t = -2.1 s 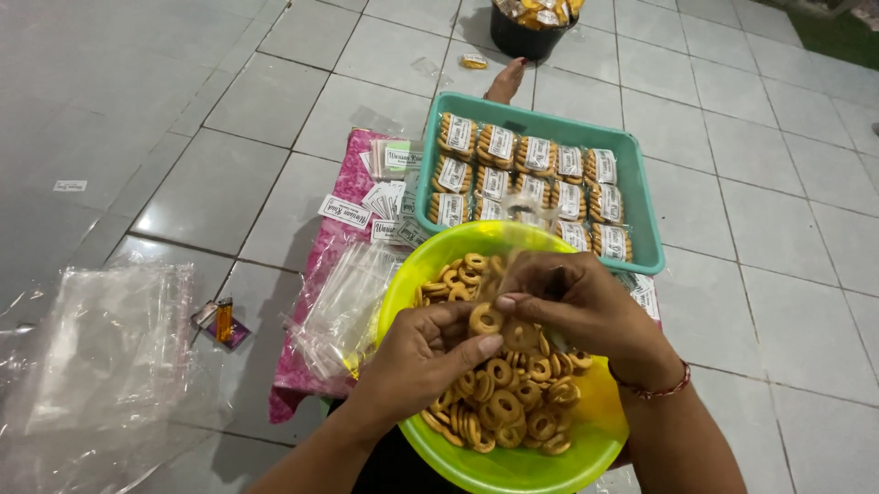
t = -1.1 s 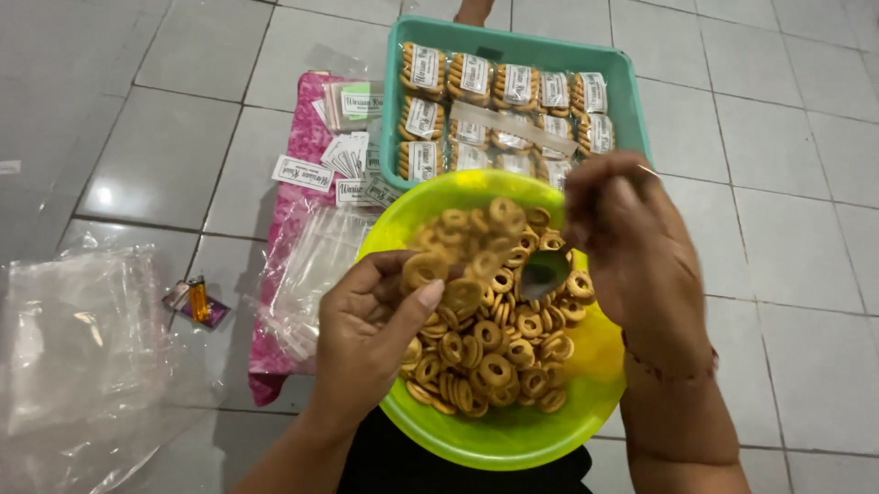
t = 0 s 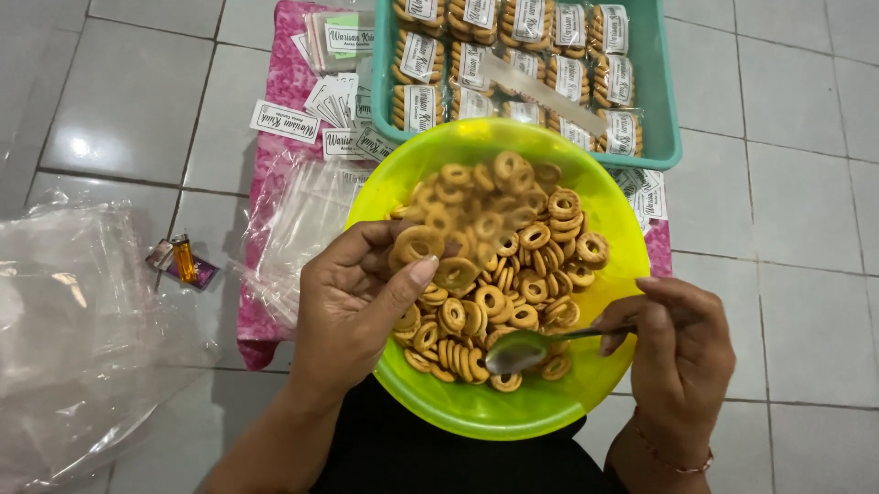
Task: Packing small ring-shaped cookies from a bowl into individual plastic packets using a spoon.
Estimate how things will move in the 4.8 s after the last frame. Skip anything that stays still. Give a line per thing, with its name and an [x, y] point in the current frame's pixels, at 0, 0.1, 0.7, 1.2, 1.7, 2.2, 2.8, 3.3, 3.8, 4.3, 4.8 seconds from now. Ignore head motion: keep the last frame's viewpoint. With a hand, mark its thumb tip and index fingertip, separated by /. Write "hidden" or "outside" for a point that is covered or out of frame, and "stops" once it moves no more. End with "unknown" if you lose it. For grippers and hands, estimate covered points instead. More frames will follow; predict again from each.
clear plastic cookie packet: [481, 199] [481, 197] [481, 199] [486, 207] [504, 214] [514, 231] [518, 234] [513, 252] [494, 186] [464, 198] [467, 212]
metal spoon: [584, 333] [583, 334] [568, 361] [581, 343] [653, 290] [783, 158] [668, 205] [589, 262] [675, 279] [551, 256] [542, 277]
ring-shaped cookie: hidden hidden hidden [489, 383] [538, 315] [617, 152] [532, 249] [496, 269] [492, 246] hidden hidden
left hand: [426, 275]/[420, 234] [426, 275]/[421, 232] [425, 277]/[420, 235] [434, 277]/[431, 238] [443, 287]/[444, 249] [449, 297]/[456, 260] [452, 295]/[458, 256] [452, 294]/[459, 253] [448, 281]/[445, 237] [441, 280]/[439, 240] [424, 259]/[457, 253]
right hand: [651, 305]/[651, 284] [654, 316]/[660, 299] [621, 382]/[599, 388] [631, 313]/[617, 300] [757, 243]/[746, 230] outside [774, 143]/[767, 128] [650, 272]/[665, 257] outside [467, 255]/[470, 251] [468, 255]/[466, 252]

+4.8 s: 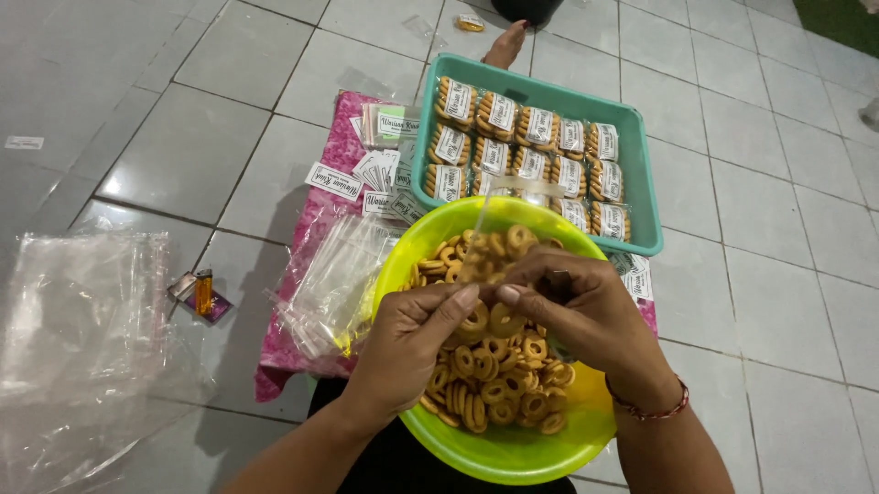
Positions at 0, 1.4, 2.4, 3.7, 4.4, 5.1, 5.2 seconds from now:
clear plastic cookie packet: [505, 268] [476, 235] [467, 229] [468, 232] [497, 253] [538, 293] [536, 296]
metal spoon: [563, 322] [597, 329] [571, 332] [580, 324] [605, 341] [733, 286] [723, 282]
ring-shaped cookie: hidden hidden hidden [511, 337] [533, 350] [658, 243] [652, 244]
left hand: [468, 301]/[493, 300] [460, 307]/[457, 277] [457, 306]/[454, 276] [457, 305]/[454, 275] [468, 317]/[466, 288] [486, 357]/[492, 323] [487, 359]/[494, 327]
right hand: [505, 300]/[502, 298] [668, 331]/[659, 310] [635, 357]/[617, 342] [654, 327]/[635, 316] [697, 313]/[675, 306] outside outside

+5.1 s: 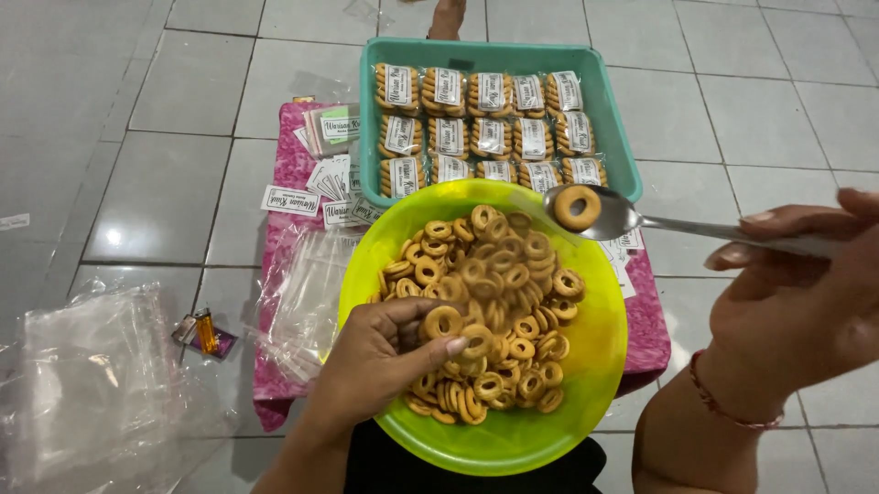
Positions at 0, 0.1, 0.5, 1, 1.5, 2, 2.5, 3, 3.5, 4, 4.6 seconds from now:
clear plastic cookie packet: [494, 274] [493, 278] [492, 289] [490, 284] [459, 251] [456, 248] [455, 247] [456, 249] [461, 252] [475, 263] [482, 280]
metal spoon: [687, 228] [673, 227] [599, 260] [659, 269] [567, 316] [559, 295] [560, 296] [539, 308] [544, 310] [674, 321] [641, 250]
ring-shaped cookie: [577, 207] [566, 211] [517, 277] [465, 329] [444, 307] [442, 306] [441, 306] [444, 307] [446, 312] hidden hidden
ring-shaped cookie: hidden hidden hidden hidden hidden hidden hidden [448, 330] [453, 342] [548, 295] [520, 241]
left hand: [452, 351]/[456, 314] [453, 354]/[458, 318] [455, 356]/[461, 318] [447, 345]/[455, 310] [424, 319]/[424, 283] [422, 317]/[424, 285] [423, 317]/[423, 284] [423, 317]/[425, 285] [426, 320]/[428, 280] [437, 333]/[441, 293] [443, 345]/[450, 297]
right hand: outside/[857, 196] [873, 231]/[836, 191] [736, 216]/[708, 202] [805, 275]/[788, 297] [632, 295]/[620, 279] [641, 296]/[631, 276] [656, 302]/[643, 284] [601, 285]/[587, 274] [606, 266]/[580, 265] [777, 290]/[827, 271] [805, 244]/[771, 210]

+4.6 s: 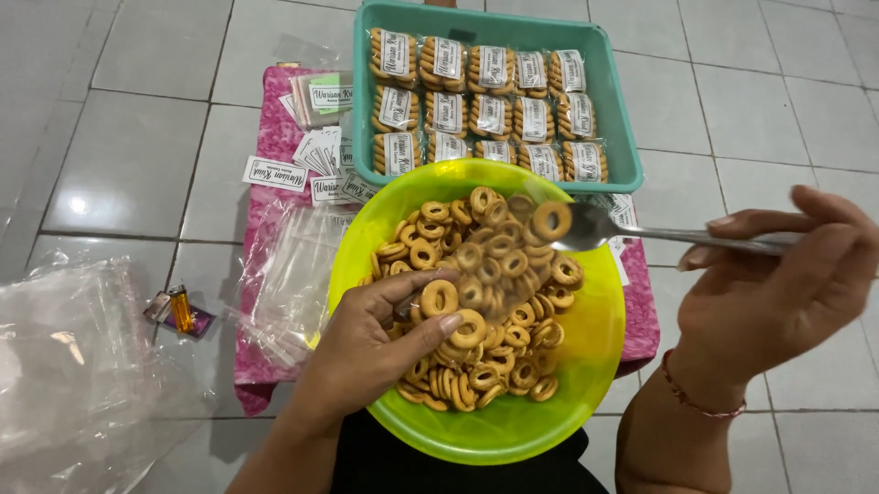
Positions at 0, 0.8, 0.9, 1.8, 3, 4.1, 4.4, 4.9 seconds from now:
clear plastic cookie packet: [494, 261] [507, 268] [494, 250] [477, 247] [482, 250] [444, 217] [452, 219] [454, 220]
metal spoon: [666, 235] [730, 267] [735, 283] [526, 274] [557, 274] [523, 275] [535, 279] [533, 256]
ring-shaped cookie: [552, 221] [488, 300] [477, 291] hidden [456, 295] [428, 271] stops
left hand: [452, 329]/[459, 278] [449, 329]/[460, 290] [446, 326]/[453, 285] [444, 322]/[444, 286] [440, 319]/[432, 287] [417, 296]/[401, 258] [419, 298]/[405, 260] [423, 296]/[409, 262]
right hand: [850, 236]/[811, 198] [842, 354]/[832, 342] outside/[873, 360] [470, 289]/[465, 282] [568, 233]/[577, 225] [571, 271]/[559, 254] [585, 261]/[568, 250] [609, 270]/[591, 253]

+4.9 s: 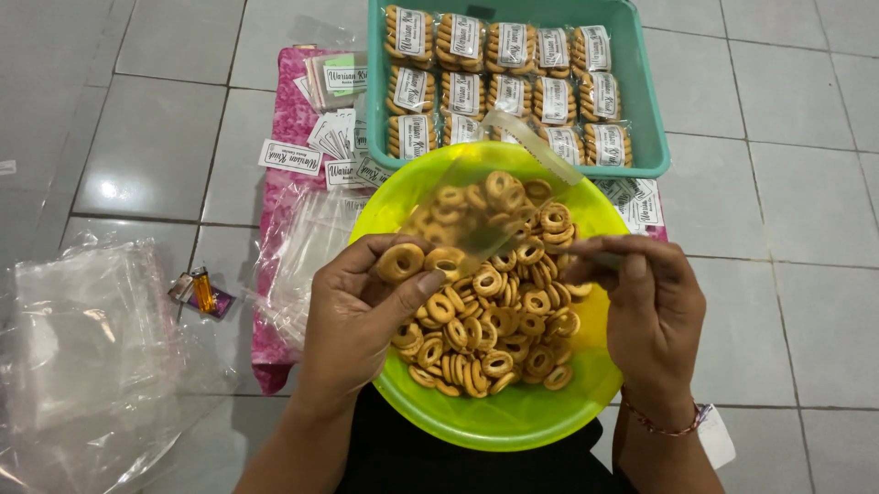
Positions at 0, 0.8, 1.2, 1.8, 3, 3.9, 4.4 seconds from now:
clear plastic cookie packet: [467, 209] [470, 211] [469, 211] [469, 212] [470, 216] [476, 253] [475, 219]
metal spoon: [549, 248] [533, 249] [532, 255] [548, 266] [537, 266] [548, 289] [616, 309]
ring-shaped cookie: hidden hidden hidden hidden hidden [467, 307] [526, 337]
left hand: [434, 287]/[420, 251] [433, 288]/[420, 255] [433, 288]/[423, 254] [432, 289]/[420, 254] [439, 289]/[427, 250] [438, 302]/[437, 266] [438, 292]/[429, 255]
right hand: [630, 264]/[611, 246] [586, 267]/[567, 249] [587, 272]/[568, 255] [599, 277]/[588, 258] [579, 266]/[561, 254] [606, 267]/[590, 254] [736, 257]/[723, 233]

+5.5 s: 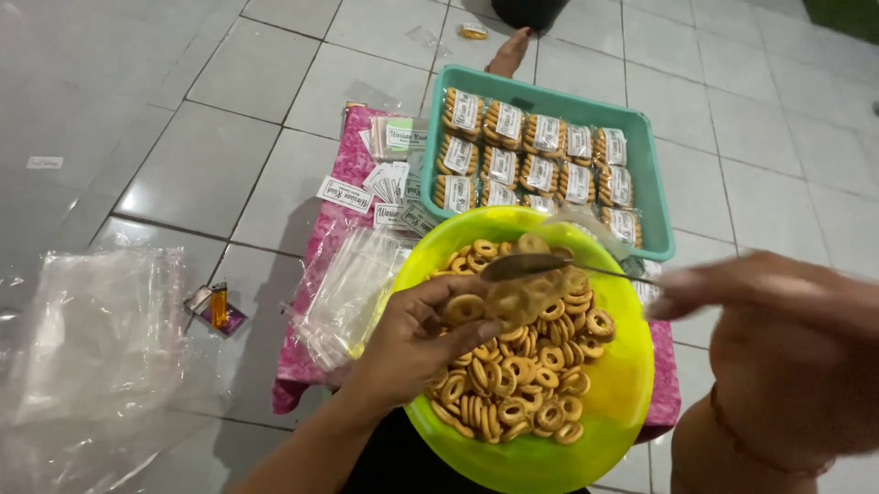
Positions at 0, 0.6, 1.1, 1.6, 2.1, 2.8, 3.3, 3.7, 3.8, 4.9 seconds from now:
clear plastic cookie packet: [525, 283] [509, 268] [496, 261] [495, 263] [498, 272] [496, 273] [475, 255] [478, 254] [479, 257] [498, 275]
metal spoon: [611, 273] [574, 319] [574, 308] hidden hidden hidden hidden hidden hidden hidden
ring-shaped cookie: [508, 302] [511, 298] [482, 296] [477, 295] [474, 307] [473, 309] [456, 294] [460, 290] [461, 293] [478, 313]
left hand: [492, 335]/[494, 296] [500, 342]/[502, 307] [490, 331]/[495, 295] [494, 331]/[495, 303] [499, 337]/[500, 310] [493, 334]/[500, 316] [472, 308]/[486, 297] [460, 296]/[487, 287] [463, 298]/[489, 290] [497, 339]/[501, 297]
right hand: [829, 314]/[752, 290] [534, 295]/[510, 270] [515, 291]/[490, 275] [501, 300]/[478, 275] [505, 305]/[495, 303] [498, 301]/[494, 300] [501, 284]/[495, 269] [503, 274]/[493, 267] [495, 287]/[490, 272] [496, 313]/[501, 310]

